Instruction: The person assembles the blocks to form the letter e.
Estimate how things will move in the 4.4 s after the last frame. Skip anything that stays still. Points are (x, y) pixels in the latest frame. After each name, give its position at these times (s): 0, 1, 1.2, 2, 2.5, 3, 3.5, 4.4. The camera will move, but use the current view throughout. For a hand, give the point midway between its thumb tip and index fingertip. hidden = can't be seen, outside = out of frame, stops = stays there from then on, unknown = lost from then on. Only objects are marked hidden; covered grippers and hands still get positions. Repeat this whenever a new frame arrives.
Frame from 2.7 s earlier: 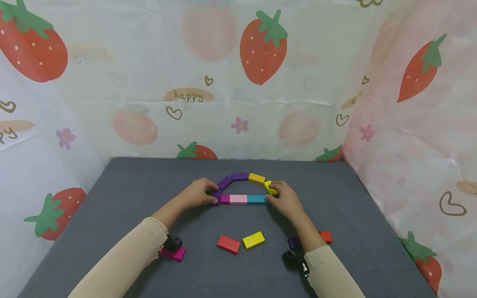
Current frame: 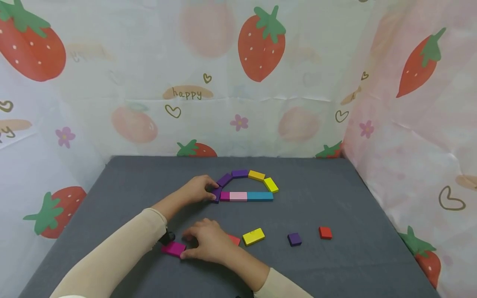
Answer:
magenta rectangular block: (174, 249) (178, 248) (178, 248) (197, 233) (210, 218) (214, 214) stops
right hand: (182, 241) (186, 242) (185, 243) (201, 229) (212, 217) (216, 213) stops

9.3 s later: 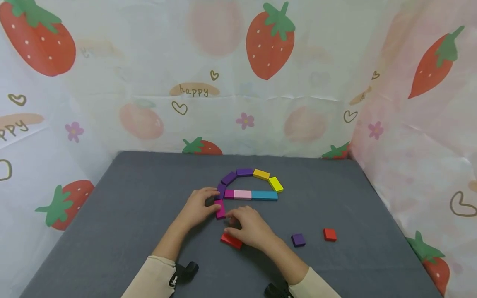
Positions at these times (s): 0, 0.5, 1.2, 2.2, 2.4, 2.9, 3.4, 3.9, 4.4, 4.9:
red rectangular block: (231, 240) (231, 240) (230, 238) (231, 235) (232, 231) (232, 225) stops
right hand: (222, 219) (222, 226) (223, 232) (225, 229) (226, 226) (226, 221) (227, 222) stops

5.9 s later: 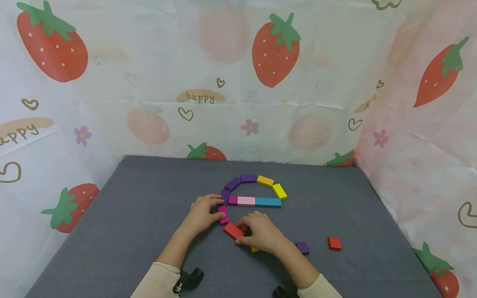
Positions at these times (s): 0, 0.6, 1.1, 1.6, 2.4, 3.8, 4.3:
left hand: (222, 203) (222, 204) (224, 204) (227, 217) (229, 223) stops
right hand: (232, 229) (233, 229) (234, 229) (234, 229) (241, 229) (254, 237) (254, 237)

